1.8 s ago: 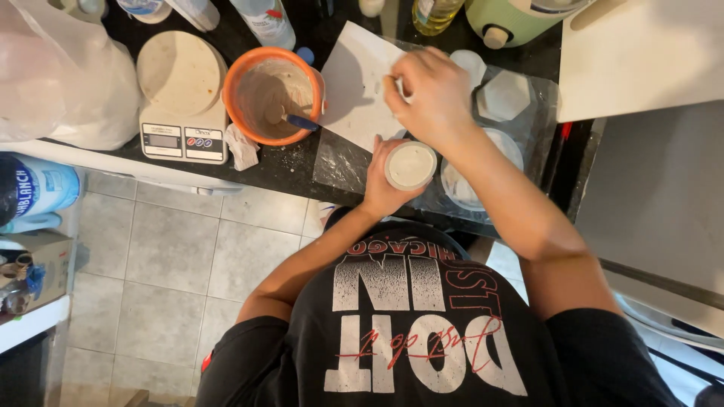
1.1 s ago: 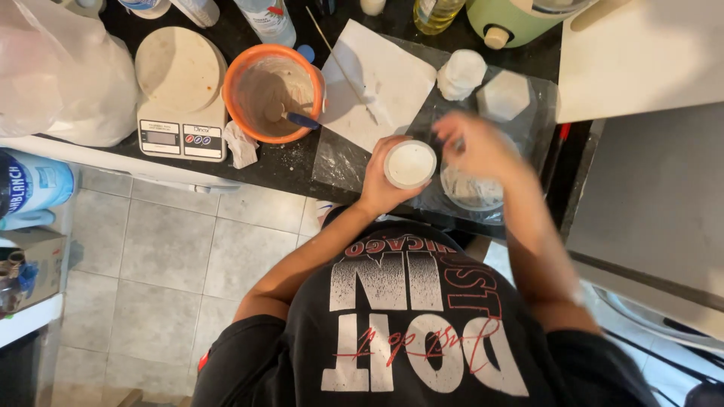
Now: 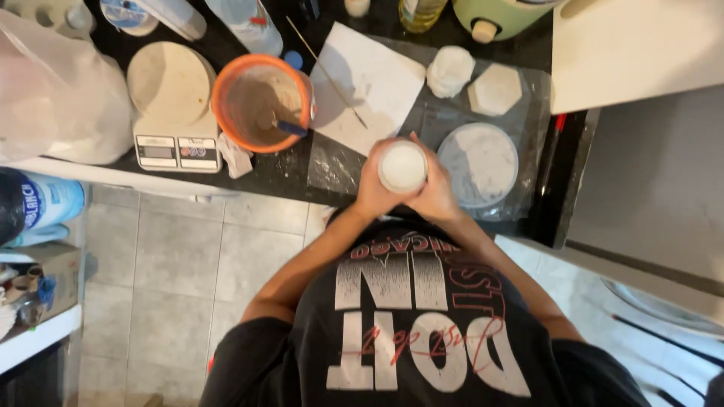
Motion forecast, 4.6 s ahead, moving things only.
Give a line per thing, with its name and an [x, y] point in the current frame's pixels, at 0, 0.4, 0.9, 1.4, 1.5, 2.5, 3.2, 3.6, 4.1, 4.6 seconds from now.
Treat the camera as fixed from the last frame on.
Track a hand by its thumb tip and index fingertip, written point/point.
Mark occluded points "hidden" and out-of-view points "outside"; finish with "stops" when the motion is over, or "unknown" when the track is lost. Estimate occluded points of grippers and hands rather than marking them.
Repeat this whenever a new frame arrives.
right hand: [399, 188]/[412, 137] [419, 199]/[415, 140] [448, 172]/[436, 132] [438, 178]/[431, 149] [424, 189]/[418, 157] [452, 169]/[436, 133] [456, 161]/[421, 134] [448, 149]/[409, 133] [445, 162]/[425, 131] [450, 160]/[431, 125]

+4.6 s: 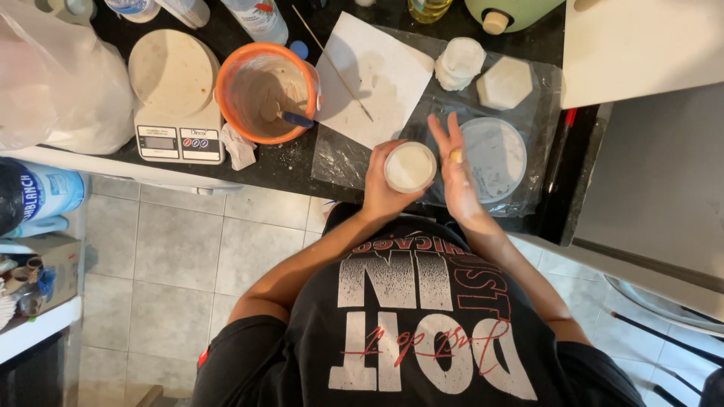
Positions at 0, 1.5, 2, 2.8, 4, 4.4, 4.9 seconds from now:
round cup mold filled with white plaster: [409, 166] [409, 168] [408, 170] [447, 115] [438, 124] [409, 150] [410, 151]
left hand: [428, 184]/[402, 144] [427, 185]/[401, 143] [427, 186]/[404, 144] [463, 136]/[443, 90] [458, 146]/[438, 98] [433, 169]/[407, 127] [433, 171]/[409, 128]
right hand: [461, 154]/[440, 118] [460, 165]/[438, 132] [461, 160]/[433, 123] [504, 116]/[489, 87] [488, 128]/[459, 109] [467, 144]/[448, 114] [348, 83]/[356, 78]

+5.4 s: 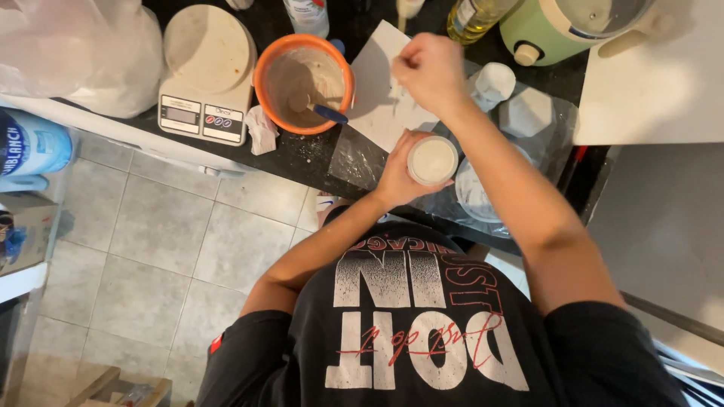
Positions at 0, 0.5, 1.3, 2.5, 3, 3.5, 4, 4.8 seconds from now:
long thin wooden skewer: [400, 34] [516, 101] [508, 103] [525, 102] [532, 102] [534, 101] [530, 105] [524, 109]
right hand: [404, 65]/[401, 76] [461, 129]/[466, 130] [456, 133]/[462, 134] [471, 124]/[479, 128] [475, 123]/[482, 127] [476, 121]/[484, 127] [474, 124]/[482, 129] [468, 131]/[475, 135]

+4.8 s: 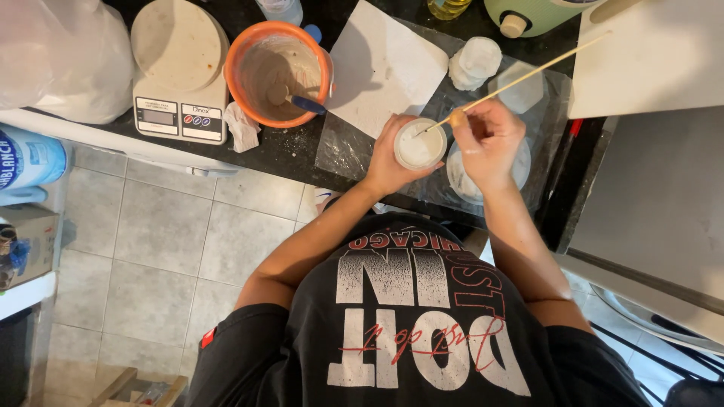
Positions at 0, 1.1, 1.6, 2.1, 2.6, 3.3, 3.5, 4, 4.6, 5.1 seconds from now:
long thin wooden skewer: [510, 84] [517, 89] [515, 95] [511, 131] [491, 120] [492, 119] [492, 122] [485, 121] [511, 118] [525, 113]
right hand: [454, 111]/[462, 115] [459, 112]/[465, 117] [458, 118]/[464, 122] [481, 142]/[490, 147] [465, 128]/[469, 132] [468, 127]/[473, 127] [468, 134]/[474, 135] [461, 132]/[466, 133] [481, 139]/[492, 140] [493, 124]/[498, 126]

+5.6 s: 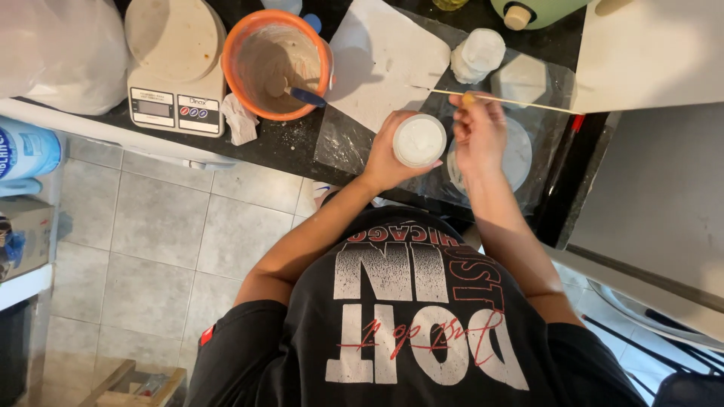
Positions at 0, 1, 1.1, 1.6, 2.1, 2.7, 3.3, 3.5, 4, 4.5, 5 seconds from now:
round cup mold filled with white plaster: [420, 141] [422, 140] [423, 139] [422, 151] [421, 141] [420, 154] [418, 147] [419, 144] [418, 152] [427, 137] [419, 108]
long thin wooden skewer: [498, 99] [367, 107] stops
left hand: [439, 165]/[420, 117] [440, 168]/[426, 114] [442, 168]/[428, 116] [443, 170]/[426, 122] [441, 171]/[424, 121] [437, 169]/[419, 123] [440, 178]/[418, 128] [439, 177]/[417, 128] [439, 174]/[420, 126] [445, 159]/[427, 108] [445, 150]/[422, 64]
right hand: [464, 99]/[469, 96] [472, 148]/[469, 112] [477, 149]/[450, 112] [406, 179]/[442, 126] [405, 177]/[441, 124] [405, 178]/[439, 128] [403, 183]/[437, 127] [405, 181]/[438, 127] [403, 177]/[436, 122] [419, 175]/[459, 112] [495, 164]/[476, 59]

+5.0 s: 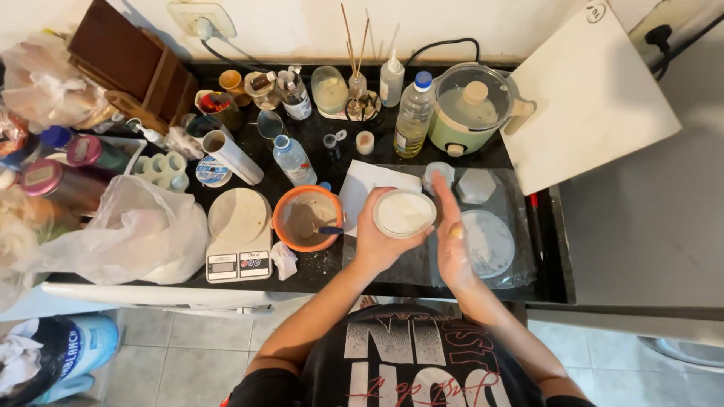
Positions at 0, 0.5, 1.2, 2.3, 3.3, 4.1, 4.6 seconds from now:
round cup mold filled with white plaster: [404, 214] [407, 211] [414, 241] [412, 245] stops
left hand: [428, 233]/[398, 190] [431, 232]/[400, 193] [433, 262]/[410, 222] [420, 271]/[417, 225] [428, 265]/[405, 224] stops
right hand: [451, 227]/[425, 180] [450, 235]/[430, 183] [412, 268]/[424, 218] [407, 272]/[425, 228] [405, 266]/[412, 220] [413, 255]/[409, 221] [413, 258]/[411, 221]

